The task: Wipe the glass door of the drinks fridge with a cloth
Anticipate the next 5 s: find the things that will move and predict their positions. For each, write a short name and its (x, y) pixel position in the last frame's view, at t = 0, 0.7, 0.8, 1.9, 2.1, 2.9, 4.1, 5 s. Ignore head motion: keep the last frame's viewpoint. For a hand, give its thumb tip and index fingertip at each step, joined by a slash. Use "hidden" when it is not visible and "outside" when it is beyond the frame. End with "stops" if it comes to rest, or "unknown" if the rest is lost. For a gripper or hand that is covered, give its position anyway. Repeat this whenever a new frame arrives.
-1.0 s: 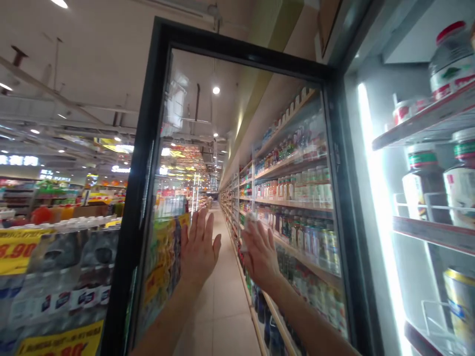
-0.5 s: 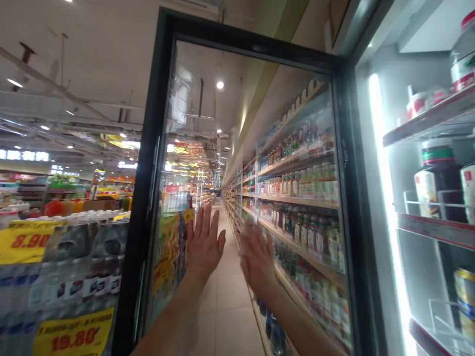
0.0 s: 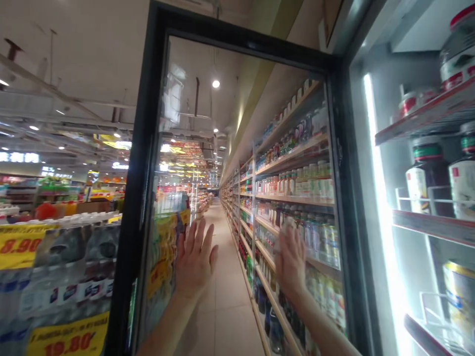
small white cloth: (288, 228) (259, 241) (287, 233) (310, 215) (283, 221) (317, 211) (268, 214) (296, 218)
left hand: (213, 243)/(212, 224) (213, 256)/(212, 238) stops
right hand: (280, 253)/(281, 233) (262, 265)/(252, 248) (285, 256)/(280, 237) (297, 235)/(304, 216) (280, 247)/(280, 229) (304, 227)/(309, 209) (269, 236)/(266, 219) (284, 239)/(290, 221)

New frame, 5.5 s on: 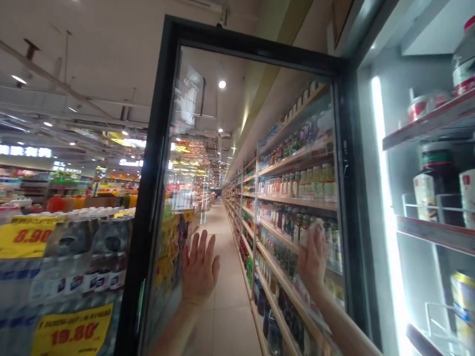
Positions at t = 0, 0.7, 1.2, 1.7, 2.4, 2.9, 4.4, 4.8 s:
small white cloth: (316, 228) (264, 239) (284, 219) (269, 212) (323, 185) (314, 166) (241, 173) (247, 165)
left hand: (214, 254)/(213, 237) (213, 254)/(213, 236) (213, 254)/(213, 237) (213, 253)/(214, 236) (207, 229)/(207, 209) (217, 190)/(212, 170) (215, 189)/(217, 172) (260, 185)/(263, 174)
right hand: (302, 247)/(311, 229) (268, 260)/(257, 244) (285, 244)/(279, 226) (276, 233)/(267, 216) (312, 200)/(315, 184) (309, 185)/(308, 167) (239, 195)/(237, 170) (274, 181)/(278, 163)

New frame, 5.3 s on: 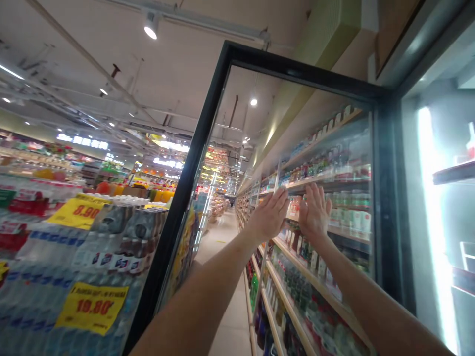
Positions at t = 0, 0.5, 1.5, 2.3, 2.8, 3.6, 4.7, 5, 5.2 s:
small white cloth: (283, 193) (301, 199) (240, 175) (245, 296) (256, 295) (282, 238) (242, 227) (234, 226) (231, 221)
left hand: (283, 214)/(287, 196) (294, 215)/(302, 201) (246, 196)/(248, 178) (227, 315)/(246, 304) (240, 318)/(259, 304) (277, 265)/(287, 248) (234, 254)/(248, 241) (227, 255)/(240, 241) (223, 247)/(236, 234)
right hand: (302, 201)/(306, 186) (311, 205)/(314, 187) (308, 207)/(311, 190) (304, 206)/(304, 192) (304, 206)/(303, 193) (310, 207)/(304, 194) (298, 216)/(305, 195) stops

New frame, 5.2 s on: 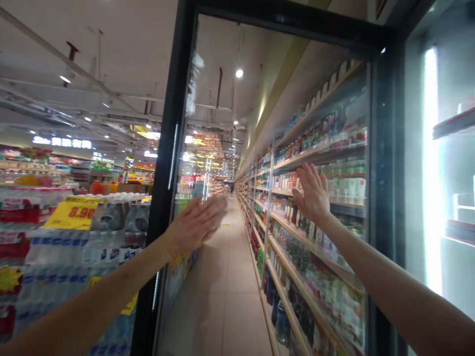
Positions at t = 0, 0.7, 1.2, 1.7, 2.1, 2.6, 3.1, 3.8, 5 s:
small white cloth: (222, 203) (223, 190) (266, 182) (255, 166) (269, 175) (274, 184) (275, 191) (217, 152) (245, 190)
left hand: (216, 229)/(228, 215) (224, 213)/(230, 195) (261, 203)/(268, 187) (253, 189)/(260, 173) (266, 197)/(274, 183) (271, 208)/(280, 193) (271, 210)/(278, 194) (236, 179)/(233, 159) (248, 215)/(254, 197)

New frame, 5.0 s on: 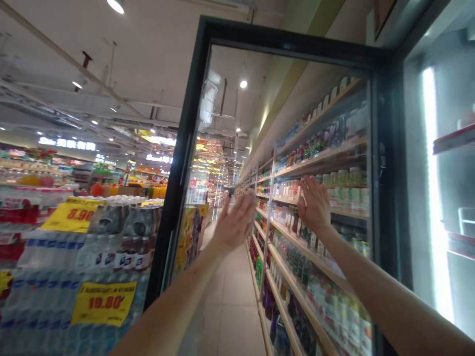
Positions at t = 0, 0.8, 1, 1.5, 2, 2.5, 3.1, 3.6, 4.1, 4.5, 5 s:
small white cloth: (249, 196) (243, 240) (215, 231) (225, 212) (246, 201) (317, 211) (262, 232) (280, 229) (301, 220) (324, 227) (311, 202)
left hand: (252, 222)/(258, 204) (243, 263)/(250, 244) (222, 258)/(227, 240) (229, 240)/(233, 219) (228, 231)/(224, 208) (231, 232)/(232, 211) (238, 237)/(239, 217) (239, 237)/(239, 218) (237, 236)/(238, 218) (237, 237)/(238, 218) (260, 201)/(254, 179)
right hand: (300, 197)/(298, 180) (300, 197)/(299, 181) (301, 197)/(300, 180) (302, 196)/(300, 180) (240, 220)/(239, 203) (300, 233)/(306, 216) (270, 255)/(262, 238) (283, 257)/(278, 238) (297, 248)/(293, 229) (318, 255)/(317, 235) (314, 228)/(310, 210)

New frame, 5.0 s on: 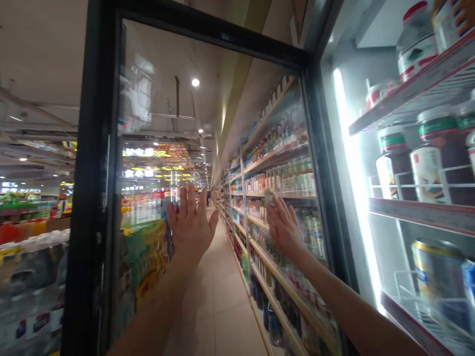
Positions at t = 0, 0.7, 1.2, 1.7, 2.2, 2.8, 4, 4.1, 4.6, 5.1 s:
small white cloth: (269, 198) (289, 165) (273, 162) (275, 152) (271, 159) (226, 172) (278, 200) (259, 206) (246, 223) (232, 231)
left hand: (217, 208)/(207, 186) (216, 208)/(207, 190) (214, 210)/(206, 192) (215, 210)/(207, 192) (215, 211)/(207, 193) (188, 199)/(174, 177) (181, 222)/(177, 203) unknown
right hand: (275, 221)/(269, 205) (278, 185)/(279, 170) (269, 184)/(267, 169) (271, 172)/(273, 155) (267, 181)/(267, 163) (231, 196)/(222, 178) (265, 226)/(268, 206) (254, 233)/(253, 213) (249, 249)/(243, 229) (242, 256)/(230, 240)

